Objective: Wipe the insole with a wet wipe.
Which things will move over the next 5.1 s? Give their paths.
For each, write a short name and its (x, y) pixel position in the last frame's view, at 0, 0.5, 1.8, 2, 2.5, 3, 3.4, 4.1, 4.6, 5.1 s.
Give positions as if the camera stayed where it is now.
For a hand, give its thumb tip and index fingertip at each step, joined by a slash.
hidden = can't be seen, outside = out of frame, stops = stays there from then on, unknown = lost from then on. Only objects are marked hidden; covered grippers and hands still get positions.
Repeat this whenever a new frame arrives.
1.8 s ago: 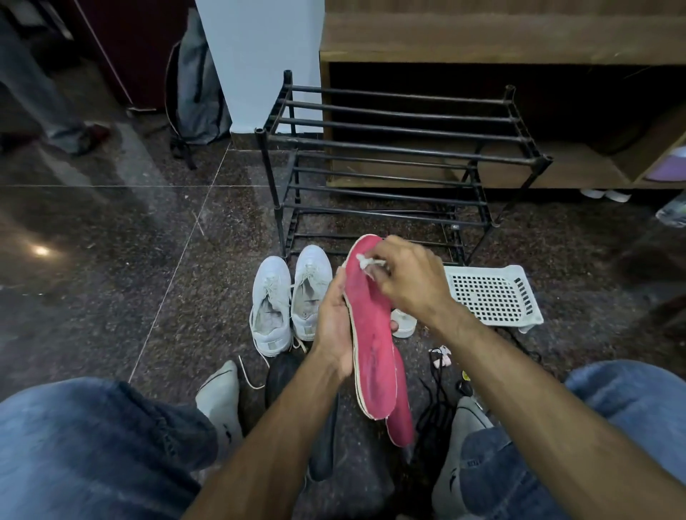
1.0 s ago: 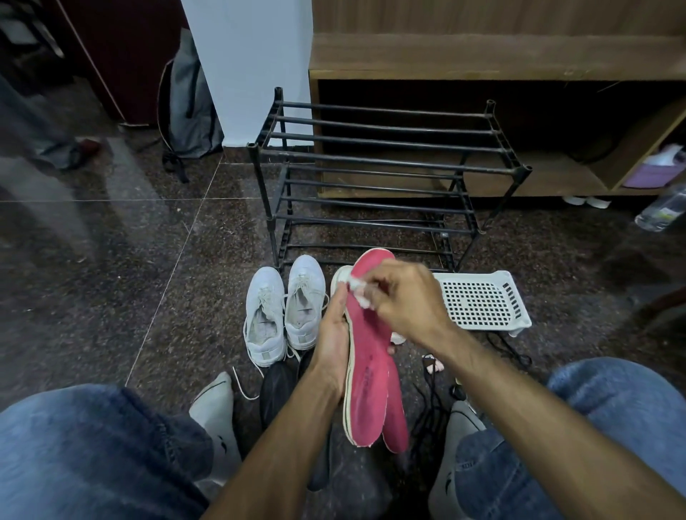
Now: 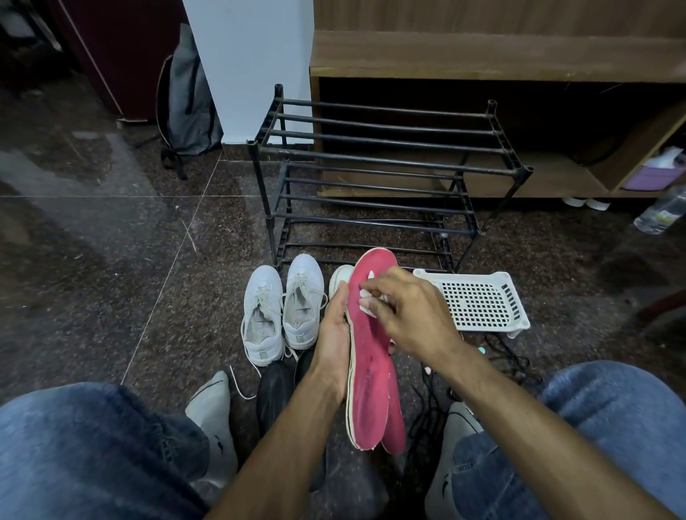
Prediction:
pink insole: (368, 348) (375, 359) (376, 367) (370, 363) (366, 363) (371, 363) (371, 362) (357, 346) (351, 338) (371, 363)
crumpled white wet wipe: (368, 296) (367, 295) (382, 275) (363, 328) (368, 307) (371, 332) (371, 317) (347, 368) (345, 369) (361, 311)
left hand: (350, 284)/(395, 289) (363, 288)/(399, 297) (366, 296)/(405, 310) (361, 298)/(398, 312) (371, 291)/(398, 295) (359, 301)/(389, 306) (356, 301)/(390, 304) (351, 290)/(378, 299) (332, 286)/(368, 293) (361, 313)/(393, 313)
right hand: (361, 299)/(358, 286) (364, 279)/(364, 279) (382, 271)/(381, 272) (354, 323)/(356, 325) (361, 321)/(350, 296) (375, 330)/(366, 325) (375, 319)/(376, 324) (358, 371)/(358, 384) (355, 372)/(350, 377) (365, 312)/(360, 300)

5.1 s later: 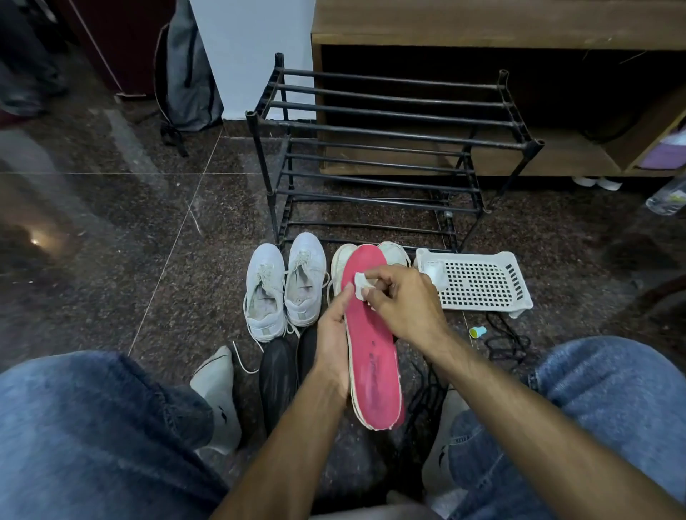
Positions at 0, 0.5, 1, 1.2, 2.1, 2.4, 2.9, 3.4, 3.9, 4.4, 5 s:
pink insole: (371, 337) (360, 306) (342, 298) (357, 289) (343, 279) (329, 276) (338, 284) (334, 282) (336, 264) (345, 270) (348, 277)
crumpled white wet wipe: (361, 285) (362, 290) (341, 336) (351, 305) (346, 316) (334, 337) (330, 338) (331, 348) (339, 299) (337, 292) (362, 277)
left hand: (362, 287)/(393, 288) (339, 262)/(383, 270) (331, 273)/(374, 282) (350, 272)/(386, 278) (329, 264)/(370, 269) (317, 262)/(354, 262) (321, 269)/(362, 272) (317, 269)/(359, 270) (321, 260)/(364, 259) (335, 267)/(382, 271) (335, 274)/(377, 274)
right hand: (366, 287)/(361, 275) (370, 291)/(362, 283) (346, 339)/(338, 336) (359, 306)/(353, 303) (355, 319)/(348, 318) (342, 341)/(335, 347) (335, 343)/(331, 349) (336, 351)/(331, 354) (349, 305)/(341, 308) (347, 295)/(341, 294) (365, 282)/(362, 285)

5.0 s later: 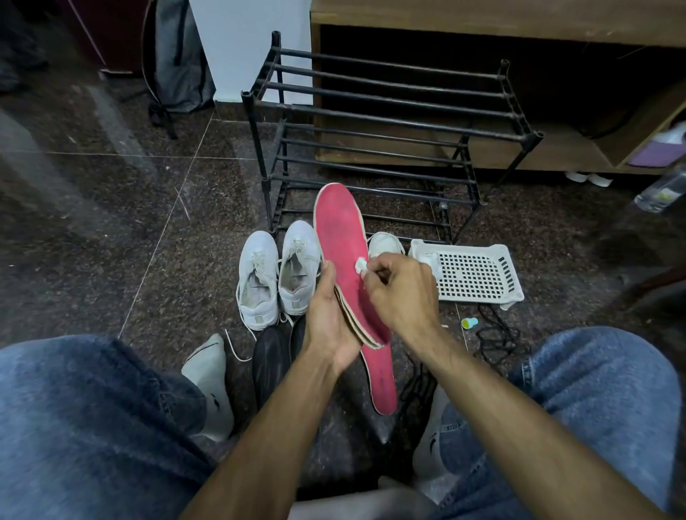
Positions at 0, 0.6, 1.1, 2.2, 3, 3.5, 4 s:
pink insole: (347, 266) (362, 286) (371, 320) (374, 323) (369, 323) (372, 326) (359, 320)
crumpled white wet wipe: (361, 266) (364, 277) (369, 267) (383, 240) (381, 275) (390, 264) (351, 289)
left hand: (334, 262)/(377, 263) (359, 279)/(377, 278) (356, 276)/(387, 283) (377, 288)/(394, 292) (363, 271)/(395, 291) (367, 272)/(399, 295) (344, 257)/(388, 274)
right hand: (365, 271)/(362, 274) (366, 278)/(365, 285) (377, 264)/(374, 270) (384, 241)/(384, 248) (382, 273)/(381, 279) (391, 262)/(392, 264) (358, 288)/(353, 289)

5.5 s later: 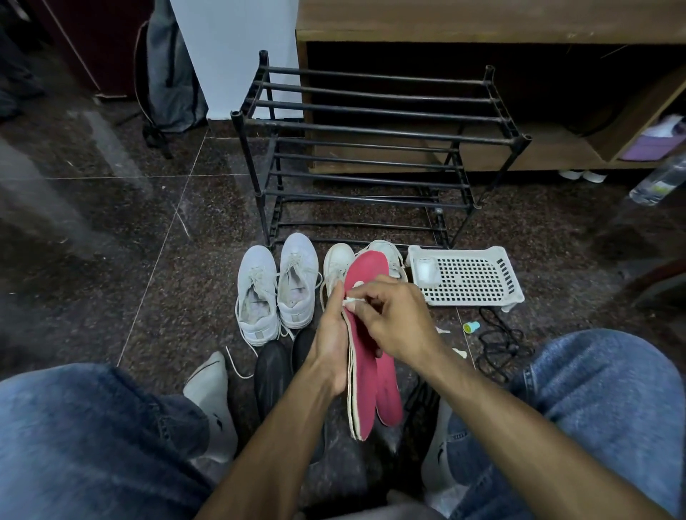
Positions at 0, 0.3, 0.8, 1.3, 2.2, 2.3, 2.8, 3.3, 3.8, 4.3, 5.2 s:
pink insole: (362, 344) (360, 347) (361, 350) (366, 354) (362, 351) (366, 351) (360, 351) (361, 343) (362, 347) (363, 352) (356, 358)
crumpled white wet wipe: (352, 302) (357, 286) (360, 288) (362, 296) (357, 306) (368, 283) (384, 284) (369, 299) (375, 290) (386, 272) (354, 303)
left hand: (346, 278)/(385, 292) (345, 279)/(389, 305) (357, 285)/(393, 307) (365, 289)/(399, 309) (358, 286)/(396, 308) (366, 286)/(398, 307) (363, 306)/(392, 311) (357, 300)/(384, 309) (355, 302)/(385, 314) (359, 310)/(386, 319) (347, 290)/(385, 308)
right hand: (350, 301)/(345, 293) (354, 283)/(354, 287) (360, 286)/(359, 289) (359, 294)/(356, 296) (357, 312)/(356, 315) (369, 291)/(368, 284) (388, 280)/(385, 270) (374, 295)/(369, 288) (382, 286)/(381, 283) (388, 271)/(381, 269) (367, 296)/(356, 297)

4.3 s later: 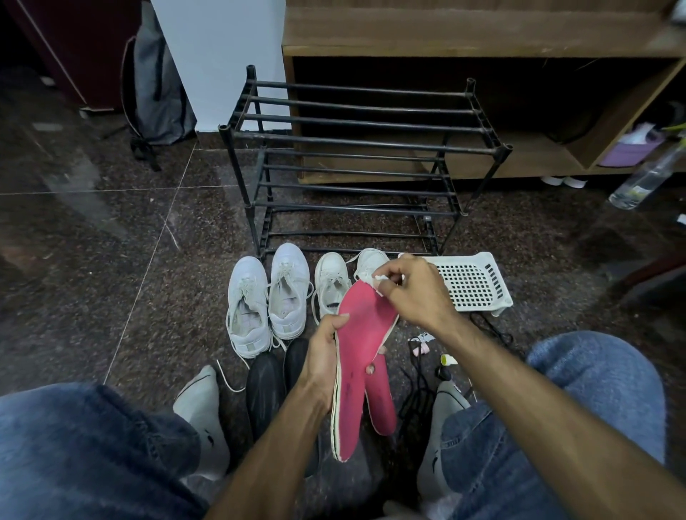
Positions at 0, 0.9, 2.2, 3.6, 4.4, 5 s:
pink insole: (355, 361) (348, 368) (329, 294) (357, 320) (349, 323) (327, 318)
crumpled white wet wipe: (375, 281) (344, 313) (334, 325) (335, 294) (339, 299) (338, 365)
left hand: (350, 319)/(377, 328) (337, 300)/(375, 317) (321, 287)/(362, 299) (342, 311)/(377, 311) (334, 313)/(368, 314) (312, 312)/(351, 321)
right hand: (377, 280)/(371, 278) (357, 306)/(346, 307) (335, 323)/(329, 320) (345, 288)/(335, 282) (354, 296)/(342, 294) (350, 363)/(335, 357)

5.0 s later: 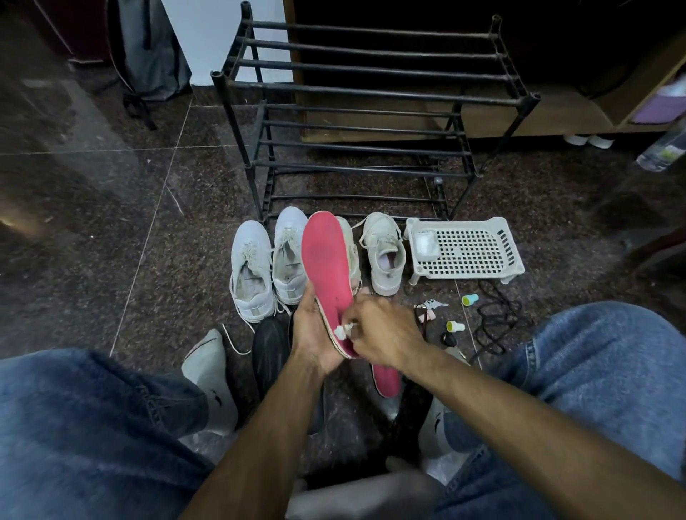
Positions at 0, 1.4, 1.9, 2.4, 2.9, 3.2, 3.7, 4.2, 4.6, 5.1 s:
pink insole: (332, 284) (347, 387) stops
crumpled white wet wipe: (343, 331) (362, 375) (343, 343) (333, 292) (332, 308) (345, 284) (330, 308) (337, 277) (328, 311) (337, 319)
black insole: (317, 413) (306, 347) (313, 331) (324, 283) (331, 289) (337, 300) (333, 291) (341, 301) (337, 295) (335, 292)
left hand: (316, 278)/(356, 287) (305, 373)/(296, 377) (308, 347)/(301, 351) (309, 275)/(334, 268) (316, 263)/(356, 264) (332, 269)/(365, 275) (324, 264)/(360, 267) (347, 267)/(375, 270) (332, 268)/(354, 275) (323, 267)/(358, 266)
right hand: (355, 329)/(339, 323) (369, 367)/(367, 373) (349, 346)/(345, 343) (339, 289)/(339, 279) (335, 314)/(332, 304) (351, 285)/(333, 263) (349, 311)/(340, 314) (349, 278)/(340, 280) (347, 316)/(337, 317) (359, 325)/(347, 325)

